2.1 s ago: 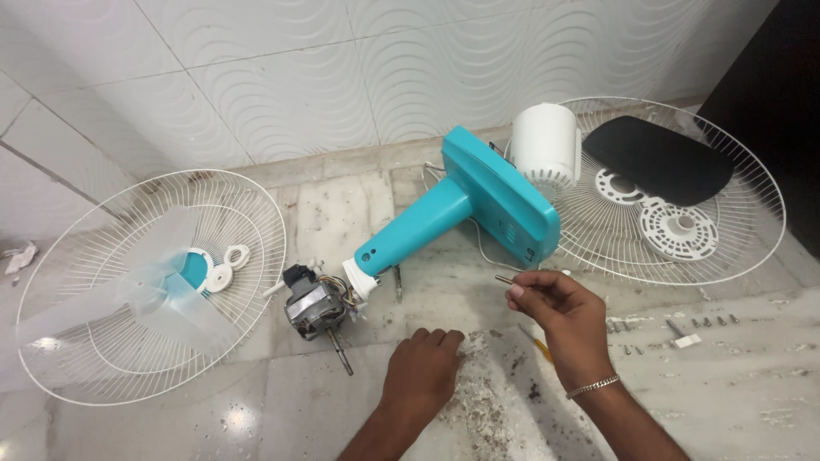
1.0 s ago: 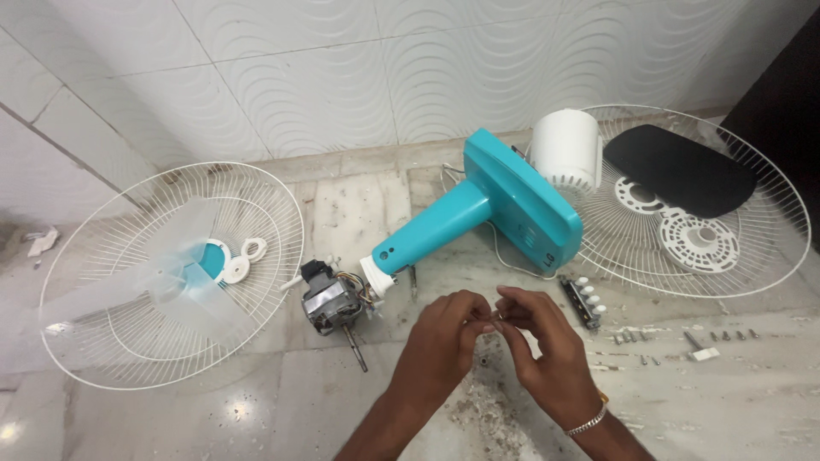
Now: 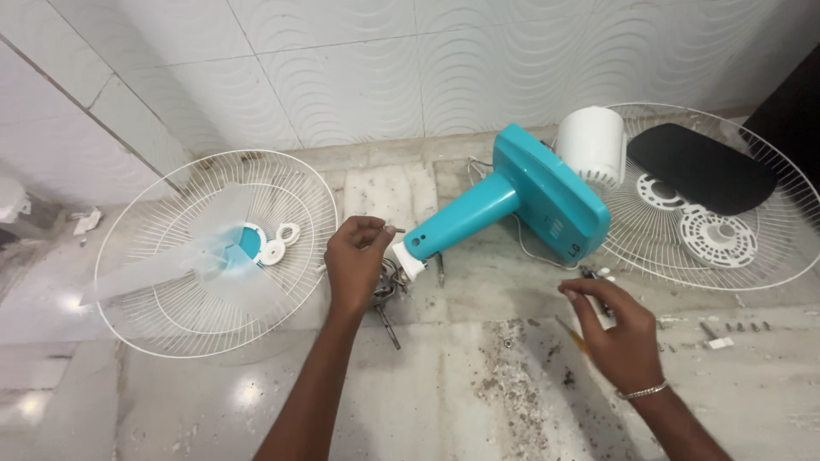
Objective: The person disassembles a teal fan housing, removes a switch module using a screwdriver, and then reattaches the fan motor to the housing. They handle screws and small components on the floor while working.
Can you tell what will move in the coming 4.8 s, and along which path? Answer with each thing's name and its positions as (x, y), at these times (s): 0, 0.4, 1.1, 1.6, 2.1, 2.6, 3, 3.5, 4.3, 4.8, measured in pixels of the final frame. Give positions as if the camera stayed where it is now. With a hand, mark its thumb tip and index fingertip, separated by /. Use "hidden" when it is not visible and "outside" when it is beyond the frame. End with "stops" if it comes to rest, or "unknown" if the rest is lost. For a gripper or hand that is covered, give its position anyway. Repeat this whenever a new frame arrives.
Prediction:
metal fan motor with shaft: (384, 283) (384, 283) (384, 283) (348, 288) (349, 286) stops
left hand: (390, 230)/(381, 227) (390, 230)/(384, 223) (400, 234)/(394, 232) (407, 242)/(404, 242) (410, 253)/(411, 244) (436, 282)/(407, 239) (421, 270)/(412, 242) (420, 279)/(413, 250) (416, 268)/(414, 239) (414, 267)/(413, 240)
right hand: (573, 299)/(568, 286) (583, 257)/(597, 225) (555, 228)/(577, 188) (554, 228)/(579, 187) (558, 230)/(580, 190) (527, 316)/(535, 273) (515, 332)/(513, 299) (507, 336)/(503, 301) (503, 338)/(500, 305) (499, 341)/(498, 307)

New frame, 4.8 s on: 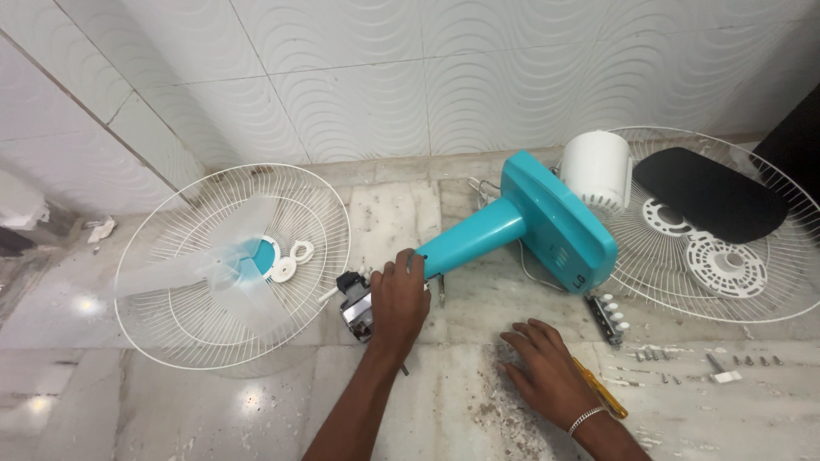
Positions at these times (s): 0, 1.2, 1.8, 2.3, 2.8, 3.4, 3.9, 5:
metal fan motor with shaft: (360, 311) (365, 320) (365, 320) (365, 320) (365, 320) (365, 320) (365, 320) (376, 325)
left hand: (419, 291)/(419, 264) (348, 281)/(336, 260) (324, 312)/(321, 297) (309, 319)/(323, 296) (337, 310)/(324, 266) (437, 313)/(409, 264) (428, 295)/(416, 263) (435, 302)/(423, 273)
right hand: (503, 370)/(504, 334) (510, 369)/(507, 331) (515, 370)/(513, 333) (521, 367)/(519, 333) (529, 356)/(527, 322) (536, 374)/(532, 351) (510, 386)/(503, 362) (515, 363)/(519, 359)

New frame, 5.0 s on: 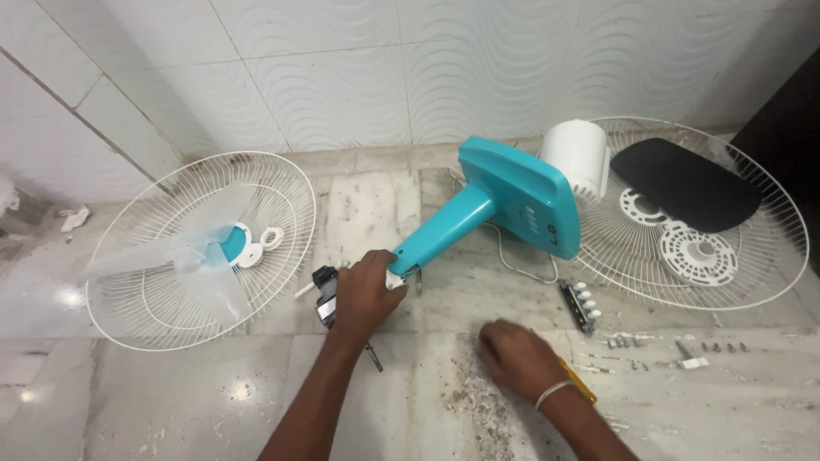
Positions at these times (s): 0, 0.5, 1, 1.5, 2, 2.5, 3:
teal fan stand housing: (491, 202) (483, 213) (484, 220) (478, 205) (483, 206) stops
metal fan motor with shaft: (331, 306) (337, 348) (339, 347) (369, 361) (381, 366) (391, 366) (386, 374)
left hand: (404, 288)/(392, 259) (409, 324)/(394, 293) (410, 324)/(394, 297) (409, 314)/(392, 292) (416, 320)/(404, 307) (424, 319)/(414, 309) (429, 323)/(417, 315)
right hand: (482, 348)/(487, 344) (534, 287)/(533, 283) (504, 290)/(507, 283) (486, 293)/(485, 287) (460, 316)/(461, 312) (452, 321)/(449, 313) (443, 328)/(444, 321)

